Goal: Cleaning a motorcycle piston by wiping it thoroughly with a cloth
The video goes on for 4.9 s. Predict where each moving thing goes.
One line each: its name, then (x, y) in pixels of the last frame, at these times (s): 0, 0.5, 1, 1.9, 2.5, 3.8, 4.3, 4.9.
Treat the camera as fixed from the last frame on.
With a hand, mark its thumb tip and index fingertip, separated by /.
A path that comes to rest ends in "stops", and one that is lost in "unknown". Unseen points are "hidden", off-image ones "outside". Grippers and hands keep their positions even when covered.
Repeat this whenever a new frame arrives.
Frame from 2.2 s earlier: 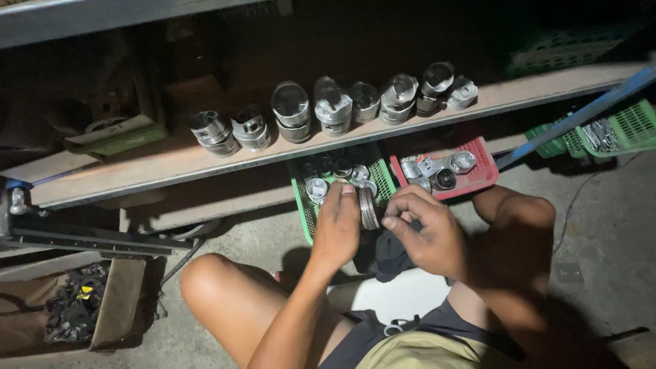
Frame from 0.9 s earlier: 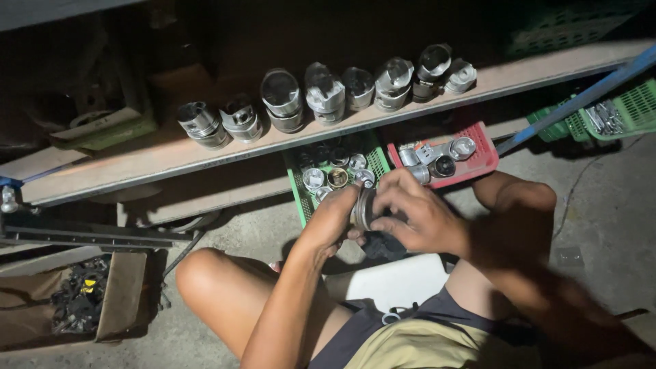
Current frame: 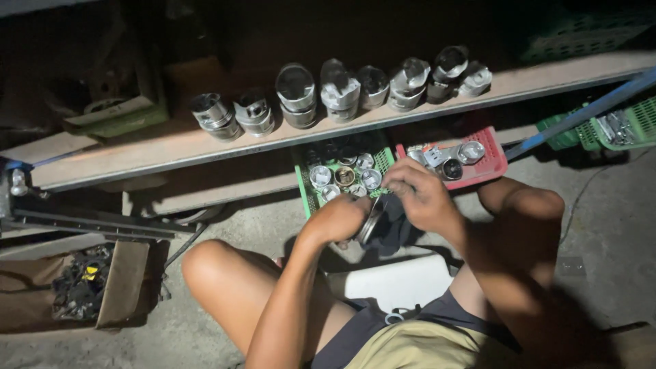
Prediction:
dark-crowned stained piston: (369, 220) (335, 179) (340, 177) (364, 187) (358, 196) (356, 192) (355, 185) hidden
dark cloth: (393, 233) (393, 233) (393, 233) (413, 209) (372, 198) (373, 239) (371, 227) (373, 226)
thin metal piston ring: (379, 204) (365, 193) hidden hidden hidden hidden hidden hidden
left hand: (372, 210)/(368, 221) (332, 164)/(322, 175) (325, 165)/(338, 158) (361, 196)/(364, 163) (338, 186)/(368, 175) (358, 202)/(354, 173) (359, 193)/(352, 172) (357, 176)/(368, 183)
right hand: (386, 182)/(380, 183) (375, 184)/(372, 181) (398, 239)/(396, 199) (473, 230)/(471, 227) (370, 213)/(395, 168) (385, 197)/(379, 181) (374, 188)/(376, 163) (369, 202)/(381, 175)

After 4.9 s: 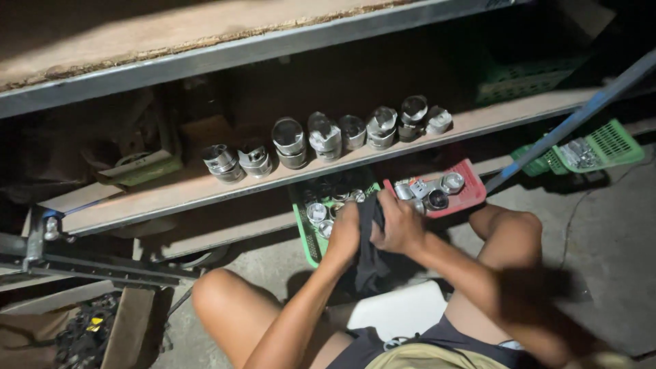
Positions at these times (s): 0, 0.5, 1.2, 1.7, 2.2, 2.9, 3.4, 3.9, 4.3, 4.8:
dark-crowned stained piston: hidden hidden (343, 218) (340, 209) (325, 213) (326, 211) (321, 209) (319, 211) stops
dark cloth: (370, 246) (373, 245) (364, 253) (352, 250) (400, 237) (347, 237) (334, 249) (334, 231) (335, 227) (365, 239)
left hand: (354, 204)/(365, 211) (354, 214)/(353, 207) (346, 233)/(335, 203) (332, 216)/(334, 196) (299, 193)/(333, 196) (305, 198)/(334, 193) (324, 202)/(340, 202) (313, 201)/(326, 195) (309, 197)/(327, 195) (293, 201)/(320, 193)
right hand: (368, 227)/(377, 203) (368, 211)/(379, 218) (376, 193)/(362, 192) (355, 221)/(355, 209) (424, 199)/(410, 202) (346, 238)/(348, 236) (334, 233)/(351, 243) (337, 199)/(344, 207) (338, 199)/(343, 201) (369, 183)/(354, 198)

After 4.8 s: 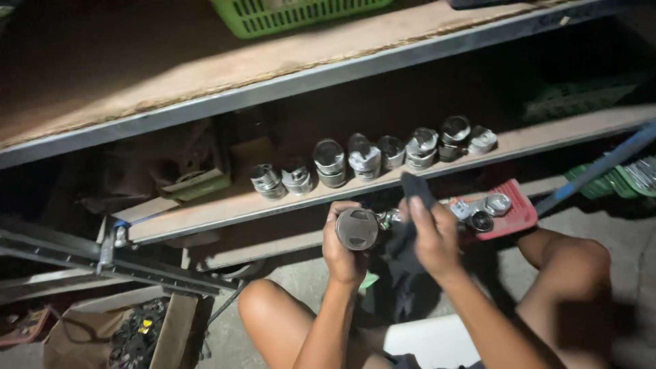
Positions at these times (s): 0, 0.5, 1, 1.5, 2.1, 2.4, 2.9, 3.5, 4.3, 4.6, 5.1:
dark-crowned stained piston: (356, 229) (370, 220) (366, 224) (359, 213) (352, 213) (366, 214) (382, 240) (370, 232) (372, 223) (356, 217) (376, 231)
dark cloth: (404, 256) (386, 234) (380, 235) (393, 246) (377, 234) (391, 235) (414, 248) (418, 266) (389, 253) (428, 270) (463, 269)
left hand: (335, 215)/(361, 209) (350, 218)/(364, 203) (348, 213)/(369, 210) (336, 207)/(357, 194) (345, 219)/(351, 198) (362, 224)/(361, 198) (355, 251)/(375, 218) (336, 230)/(365, 213) (348, 209)/(368, 205) (328, 196)/(349, 191) (395, 241)/(375, 220)
right hand: (410, 201)/(394, 215) (390, 253)/(391, 249) (390, 254)/(391, 246) (397, 269)/(398, 262) (387, 252)/(391, 247) (397, 250)/(403, 243) (392, 270)/(395, 233) (411, 260)/(410, 246) (379, 257)/(398, 266) (432, 231)/(436, 244) (483, 235)/(476, 252)

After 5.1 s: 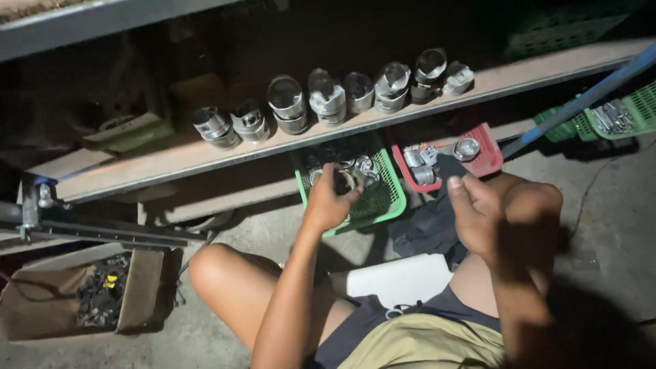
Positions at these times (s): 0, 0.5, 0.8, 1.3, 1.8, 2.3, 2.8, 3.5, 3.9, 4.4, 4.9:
dark-crowned stained piston: (342, 182) (330, 195) (328, 191) hidden hidden hidden hidden hidden hidden hidden hidden
dark cloth: (430, 220) (409, 228) (399, 228) (375, 201) (377, 204) (373, 230) (346, 222) (351, 227) (351, 228) (342, 236) (341, 254)
bright silver piston: (327, 98) (327, 98) (327, 98) (314, 98) (320, 96) (305, 176) (315, 183) (319, 180) (311, 184) (309, 186) (309, 180)
left hand: (362, 192)/(342, 171) (334, 204)/(332, 202) (340, 199)/(338, 195) (337, 203)/(337, 196) (321, 164)/(328, 167) (292, 163)/(322, 139) (304, 163)/(332, 158) (296, 160)/(330, 151) (299, 163)/(325, 159) (294, 172)/(323, 161) (288, 165)/(312, 153)
right hand: (454, 185)/(445, 202) (424, 201)/(409, 197) (405, 200)/(397, 200) (337, 123)/(343, 113) (356, 126)/(358, 127) (379, 226)/(375, 218) (351, 232)/(346, 223) (331, 221)/(331, 215) (364, 222)/(360, 209) (335, 233)/(324, 223) (351, 247)/(324, 224)

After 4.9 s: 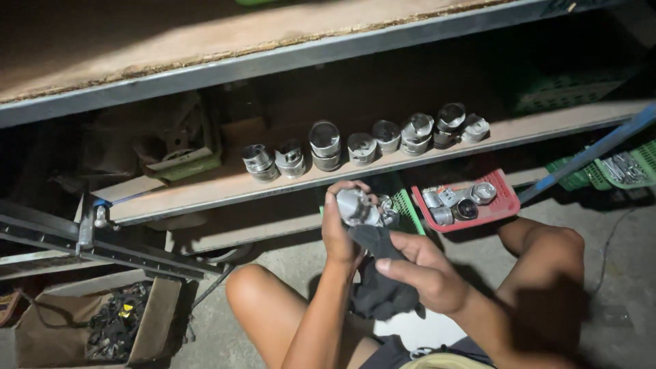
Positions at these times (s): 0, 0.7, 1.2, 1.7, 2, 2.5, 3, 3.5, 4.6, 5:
dark cloth: (379, 275) (397, 249) (385, 236) (386, 246) (382, 258) (382, 258) (380, 252) (379, 239) (366, 270) (370, 269)
bright silver piston: (355, 207) (359, 207) (369, 223) (374, 223) (367, 226) (372, 224) (373, 223) (360, 220) (351, 218) (356, 219)
left hand: (329, 196)/(350, 187) (331, 195)/(354, 183) (339, 197)/(356, 204) (352, 202)/(362, 209) (346, 200)/(359, 206) (348, 200)/(360, 211) (351, 199)/(362, 211) (336, 192)/(347, 201) (333, 207)/(338, 201) (336, 207)/(341, 202)
right hand: (389, 268)/(363, 248) (394, 256)/(390, 247) (394, 252)/(394, 241) (386, 259)/(388, 254) (385, 260)/(386, 253) (396, 261)/(390, 248) (387, 262)/(387, 256) (389, 258)/(382, 249) (372, 280)/(364, 257) (375, 277)/(369, 264)

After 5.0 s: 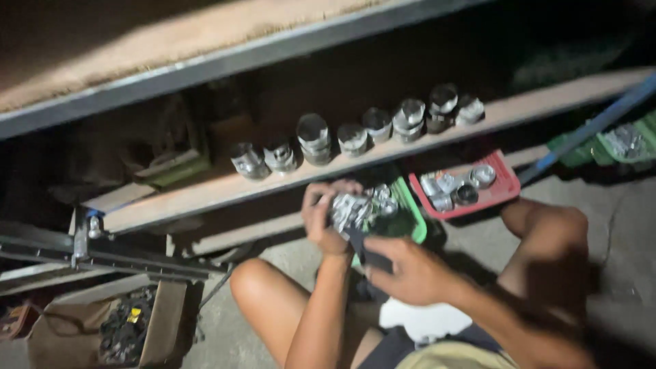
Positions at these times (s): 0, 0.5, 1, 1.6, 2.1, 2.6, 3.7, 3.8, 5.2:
dark cloth: (367, 261) (381, 252) (372, 261) (381, 246) (380, 233) (377, 241) (396, 247) (391, 242) (375, 258)
bright silver piston: (350, 212) (359, 203) (363, 206) (358, 205) (357, 202) (365, 207) (365, 200) (369, 198) (356, 202)
left hand: (328, 201)/(334, 195) (334, 191)/(372, 173) (345, 188)/(358, 194) (336, 189)/(351, 185) (334, 182)/(354, 178) (344, 187)/(362, 185) (340, 182)/(354, 176) (345, 185)/(360, 174) (337, 189)/(346, 189)
right hand: (372, 269)/(366, 257) (374, 244)/(373, 240) (370, 260)/(365, 247) (380, 257)/(365, 241) (387, 248)/(371, 233) (378, 257)/(365, 236) (398, 256)/(386, 240) (390, 253)/(382, 236) (384, 260)/(374, 241)

